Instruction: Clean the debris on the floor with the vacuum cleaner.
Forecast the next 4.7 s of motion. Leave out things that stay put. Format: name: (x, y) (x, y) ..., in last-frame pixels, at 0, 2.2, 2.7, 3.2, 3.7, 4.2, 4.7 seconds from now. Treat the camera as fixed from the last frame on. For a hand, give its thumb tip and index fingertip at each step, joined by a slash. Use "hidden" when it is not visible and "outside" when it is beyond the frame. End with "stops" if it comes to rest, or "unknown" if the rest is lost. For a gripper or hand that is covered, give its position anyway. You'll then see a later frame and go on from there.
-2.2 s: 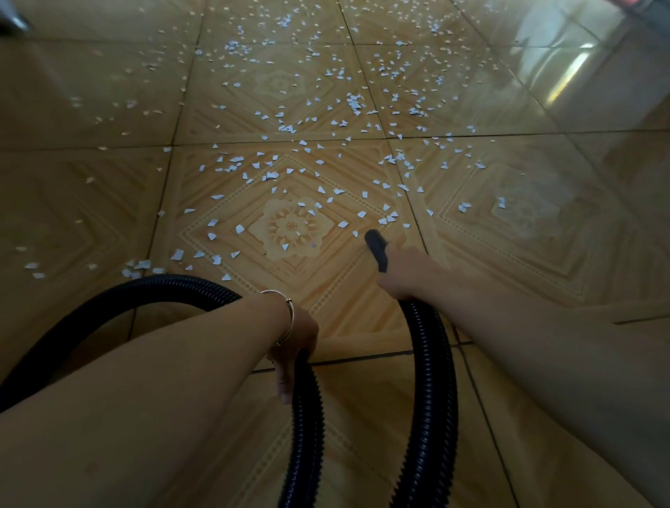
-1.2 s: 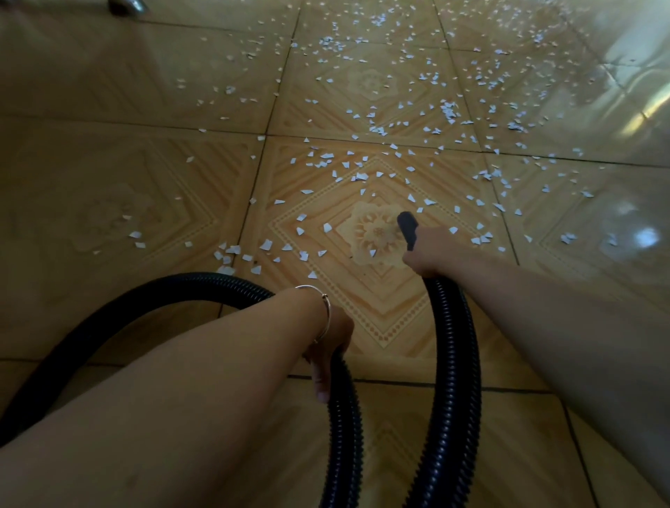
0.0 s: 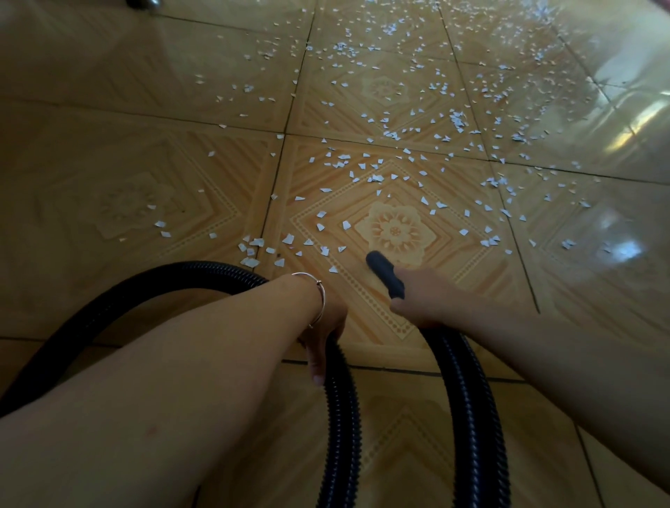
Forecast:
black ribbed vacuum hose with nozzle: (473, 414) hidden (261, 328) (234, 314) (234, 323) (239, 309) (278, 240)

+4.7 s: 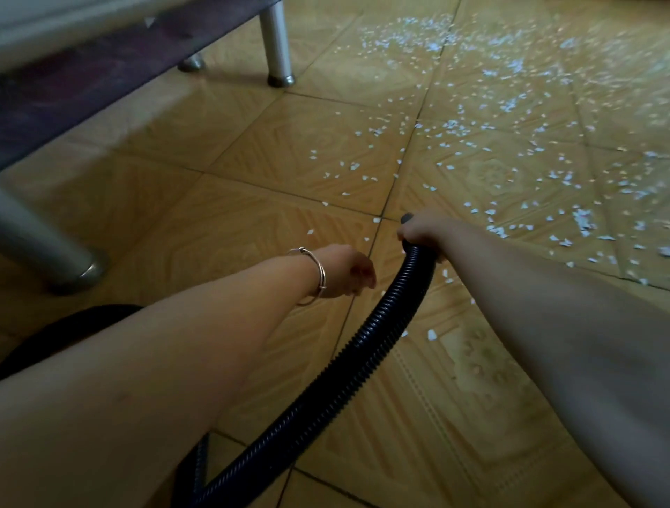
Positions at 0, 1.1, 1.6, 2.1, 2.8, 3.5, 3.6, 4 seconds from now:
black ribbed vacuum hose with nozzle: (361, 356) (467, 278) (446, 310) (425, 334) (390, 376) (347, 366) (351, 378) (404, 466)
left hand: (367, 275)/(372, 284) (395, 317)/(404, 302) (365, 334)/(348, 310) (323, 299)/(321, 308) (295, 303)/(298, 310) (288, 289)/(282, 308) (291, 296)/(280, 311) (349, 334)/(316, 323)
right hand: (406, 233)/(407, 240) (501, 235)/(505, 235) (465, 255)/(464, 242) (454, 278)/(448, 264) (397, 314)/(394, 305) (325, 283)/(314, 259) (326, 296)/(314, 268) (414, 381)/(409, 349)

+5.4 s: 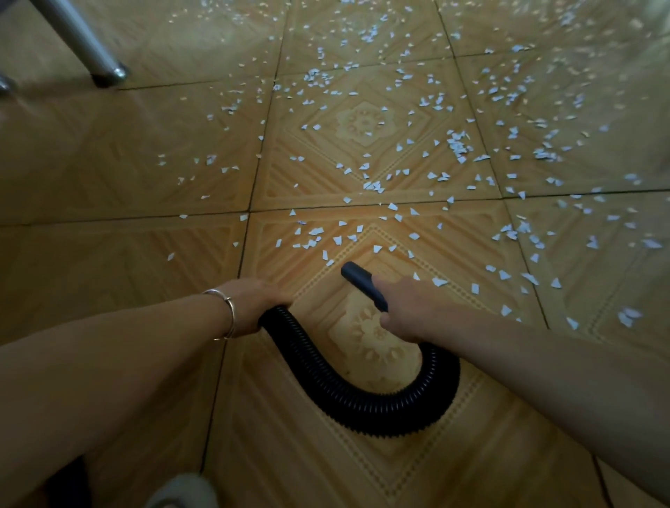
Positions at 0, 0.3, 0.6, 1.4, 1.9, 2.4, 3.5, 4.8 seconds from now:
black ribbed vacuum hose with nozzle: (372, 414) (338, 388) (333, 380) (320, 367) (295, 325) (290, 346) (263, 300) (375, 399)
left hand: (267, 313)/(286, 306) (249, 309)/(264, 299) (254, 316)/(267, 302) (232, 309)/(249, 295) (211, 299)/(226, 283) (205, 309)/(221, 297) (189, 280)/(198, 272) (309, 309)/(321, 299)
right hand: (380, 305)/(374, 281) (342, 281)/(338, 256) (329, 273)/(321, 236) (299, 268)/(292, 238) (269, 233)/(262, 211) (255, 257)/(241, 231) (231, 212)/(225, 187) (386, 289)/(381, 260)

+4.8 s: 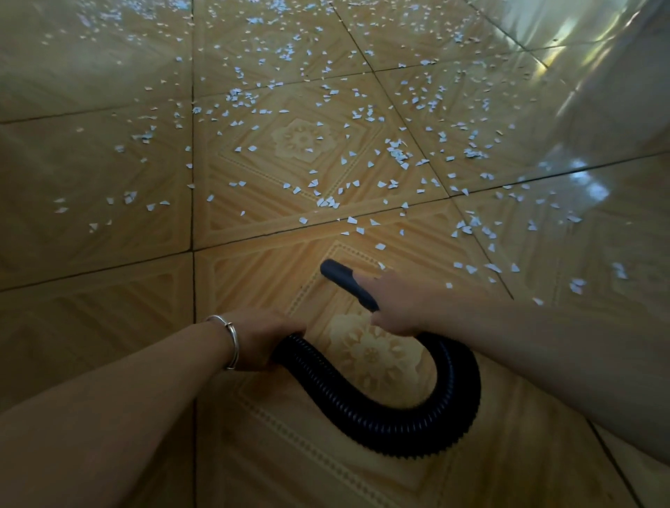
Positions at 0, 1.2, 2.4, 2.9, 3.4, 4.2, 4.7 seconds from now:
black ribbed vacuum hose with nozzle: (387, 432) (485, 489) (519, 447) (564, 442) (608, 478) (530, 385) (548, 349)
left hand: (292, 349)/(302, 334) (362, 356)/(377, 346) (414, 325)/(427, 323) (455, 314)/(466, 306) (477, 327)/(490, 317) (438, 289)/(449, 289) (449, 271)/(460, 272)
right hand: (372, 308)/(358, 278) (501, 356)/(488, 324) (549, 328)/(534, 306) (572, 318)/(547, 288) (623, 363)/(602, 335) (543, 277)/(519, 239) (591, 258)/(577, 234)

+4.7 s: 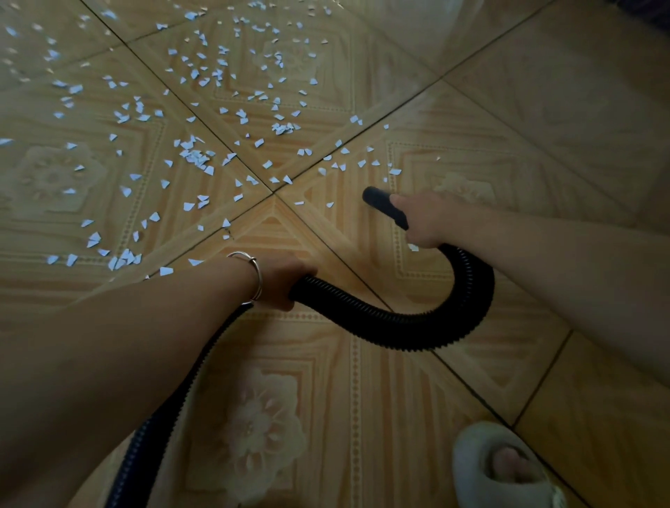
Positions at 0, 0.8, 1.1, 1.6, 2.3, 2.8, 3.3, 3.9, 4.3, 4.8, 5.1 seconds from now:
black ribbed vacuum hose with nozzle: (403, 331) (470, 363) (469, 331) (439, 283) (457, 251) (424, 224) (437, 231) (410, 240) (414, 242) (385, 241) (416, 252)
left hand: (293, 292)/(306, 285) (359, 288)/(373, 285) (358, 278)/(370, 272) (343, 253)/(354, 247) (364, 243)/(372, 233) (348, 233)/(354, 218) (349, 247)/(355, 232) (323, 253)/(329, 237) (320, 257)/(327, 240) (298, 262)/(304, 245) (307, 271)/(317, 252)
right hand: (411, 225)/(395, 200) (494, 261)/(483, 233) (479, 233)/(467, 207) (441, 187)/(423, 169) (465, 156)/(451, 145) (419, 129)/(399, 116) (426, 142)/(405, 127) (394, 145)/(369, 128) (390, 151)/(366, 137) (354, 150)/(326, 133) (392, 180)/(352, 166)

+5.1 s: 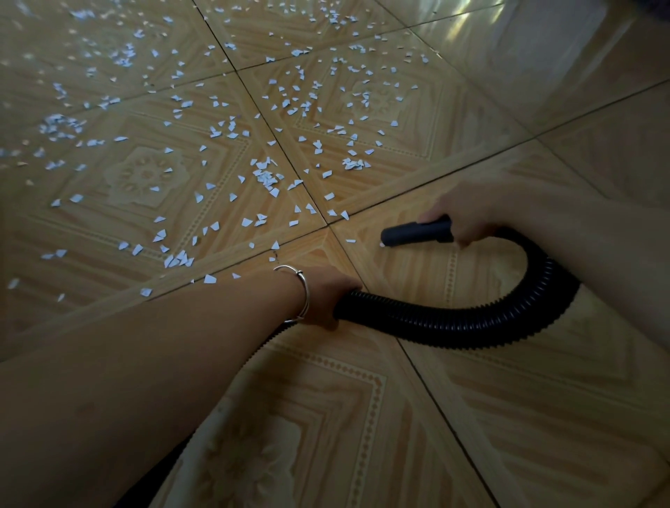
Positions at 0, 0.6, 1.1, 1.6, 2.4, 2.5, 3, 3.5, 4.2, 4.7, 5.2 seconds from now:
black ribbed vacuum hose with nozzle: (466, 328) (404, 325) (371, 326) (358, 364) (306, 394) (307, 373) (312, 342) (292, 333) (258, 346) (222, 329) (201, 339)
left hand: (340, 317)/(355, 298) (280, 319)/(293, 303) (258, 323)/(274, 301) (228, 355)/(253, 331) (179, 377)/(212, 348) (180, 370)/(211, 344) (181, 343)/(202, 322) (160, 344)/(180, 325) (109, 347)/(129, 333) (72, 334)/(111, 310) (62, 342)/(106, 316)
right hand: (455, 241)/(414, 216) (395, 221)/(376, 205) (352, 221)/(330, 210) (330, 257)/(301, 229) (282, 283)/(252, 256) (287, 261)/(264, 233) (273, 249)/(240, 232) (256, 232)/(227, 213) (225, 244)/(202, 235) (185, 231)/(163, 224) (157, 241)/(123, 223)

